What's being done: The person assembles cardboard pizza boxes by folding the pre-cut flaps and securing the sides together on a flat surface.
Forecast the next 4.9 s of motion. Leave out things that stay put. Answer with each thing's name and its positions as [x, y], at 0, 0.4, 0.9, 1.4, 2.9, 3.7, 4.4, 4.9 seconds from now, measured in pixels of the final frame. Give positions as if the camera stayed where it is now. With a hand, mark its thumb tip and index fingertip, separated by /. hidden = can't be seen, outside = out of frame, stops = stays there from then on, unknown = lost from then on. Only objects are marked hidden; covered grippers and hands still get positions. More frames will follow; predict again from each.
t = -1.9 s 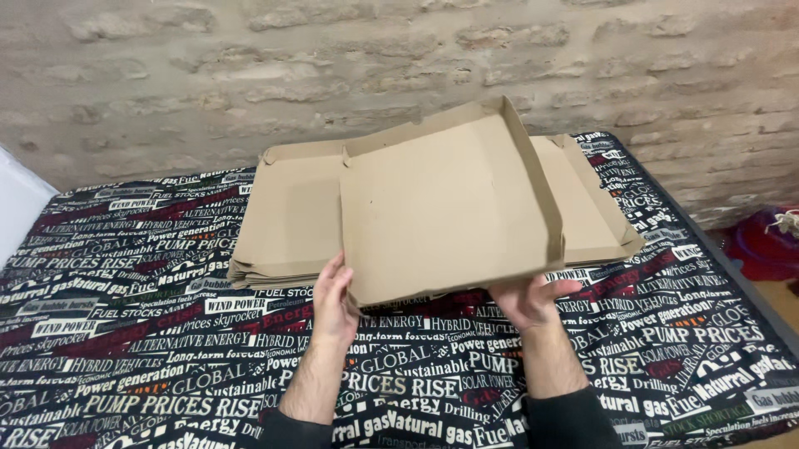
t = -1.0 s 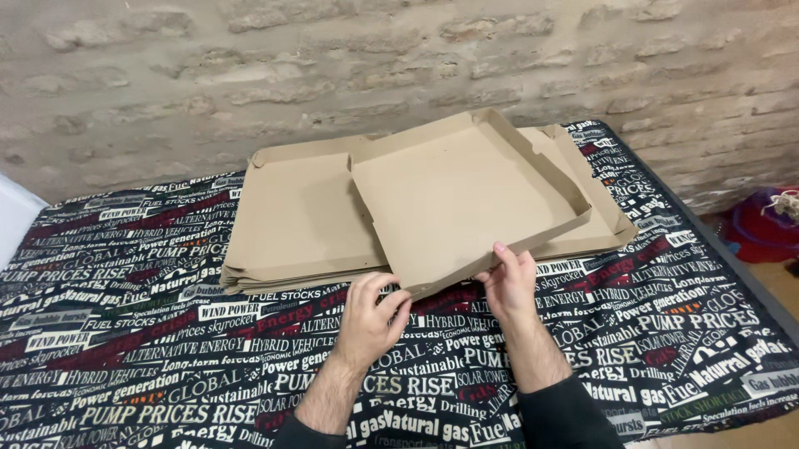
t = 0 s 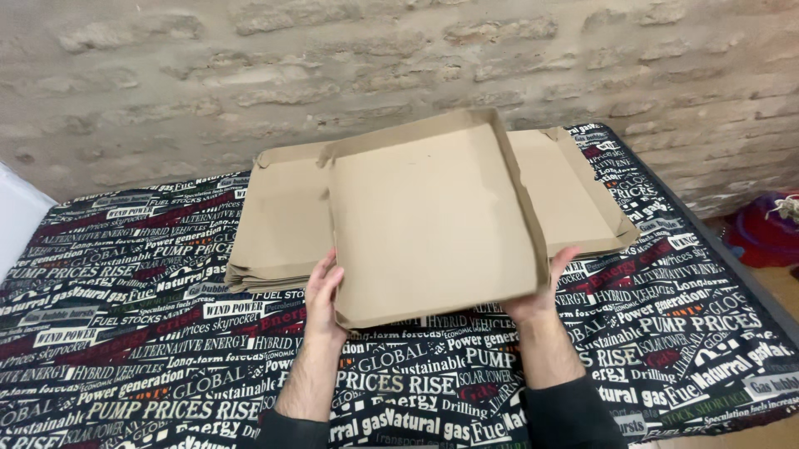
brown cardboard pizza box tray: [432, 222] [434, 244] [469, 200] [462, 195] [461, 198] [448, 207] [458, 205] [437, 216]
left hand: [341, 272]/[335, 254] [299, 260]/[333, 254] [425, 309]/[414, 298] [423, 307]/[421, 304] [398, 290]/[386, 281] [435, 315]/[426, 305] [379, 278]/[368, 266] [336, 271]/[343, 261]
right hand: [585, 240]/[501, 212] [536, 244]/[525, 243] [503, 250]/[503, 244] [491, 250]/[493, 247] [503, 249]/[509, 240] [478, 249]/[486, 244] [503, 252]/[504, 245] [583, 246]/[519, 211]

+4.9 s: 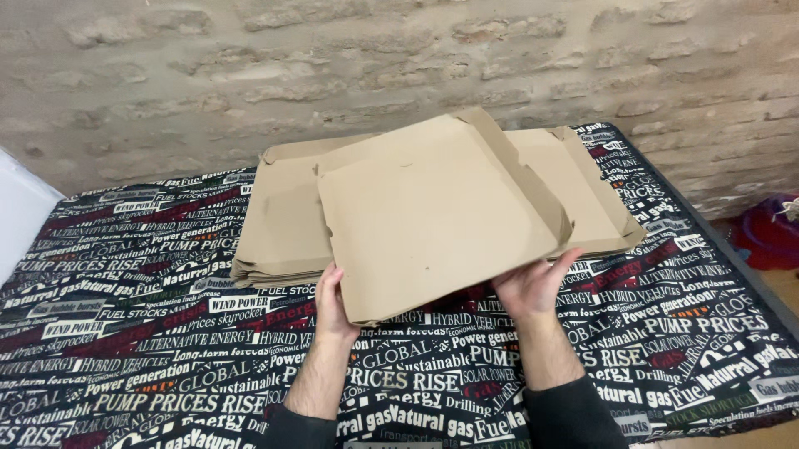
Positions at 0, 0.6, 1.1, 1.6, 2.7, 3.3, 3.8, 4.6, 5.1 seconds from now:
brown cardboard pizza box tray: [441, 215] [447, 233] [466, 203] [481, 213] [502, 253] [623, 161] [550, 199] [536, 193] [534, 194]
left hand: [339, 268]/[347, 258] [337, 265]/[358, 273] [437, 315]/[429, 304] [386, 284]/[382, 274] [377, 278]/[373, 254] [380, 269]/[389, 261] [382, 268]/[393, 266] [389, 269]/[399, 270] [420, 300]/[402, 276]
right hand: [588, 246]/[524, 210] [532, 229]/[519, 233] [516, 247]/[513, 239] [548, 244]/[544, 234] [669, 284]/[609, 212] [668, 219]/[669, 208] [557, 244]/[571, 246] [553, 233]/[567, 243] [533, 251]/[550, 275]

